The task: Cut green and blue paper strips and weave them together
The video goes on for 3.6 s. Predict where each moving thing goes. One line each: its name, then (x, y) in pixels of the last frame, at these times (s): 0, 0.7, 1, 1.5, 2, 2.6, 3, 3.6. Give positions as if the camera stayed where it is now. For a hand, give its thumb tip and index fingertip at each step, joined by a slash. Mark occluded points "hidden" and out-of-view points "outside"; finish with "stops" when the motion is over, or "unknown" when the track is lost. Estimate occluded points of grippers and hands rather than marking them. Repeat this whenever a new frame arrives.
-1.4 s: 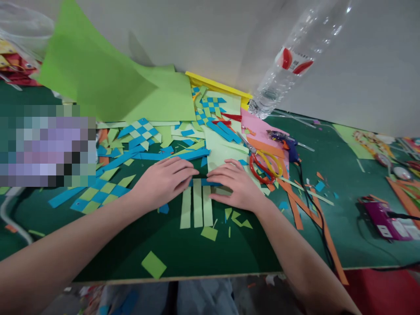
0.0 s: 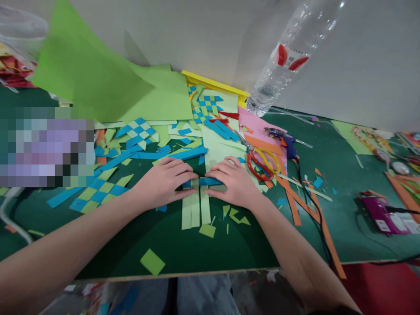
left hand: (195, 188)/(197, 178) (194, 189)/(197, 179) (188, 181)/(196, 177) (190, 184)/(197, 177) (194, 186)/(198, 177) (195, 186)/(198, 176) (191, 180)/(196, 170) (193, 181)/(198, 176)
right hand: (205, 192)/(207, 178) (206, 187)/(205, 178) (208, 184)/(207, 178) (208, 185)/(206, 179) (208, 186)/(206, 178) (208, 185)/(206, 179) (212, 181)/(209, 175) (210, 186)/(206, 178)

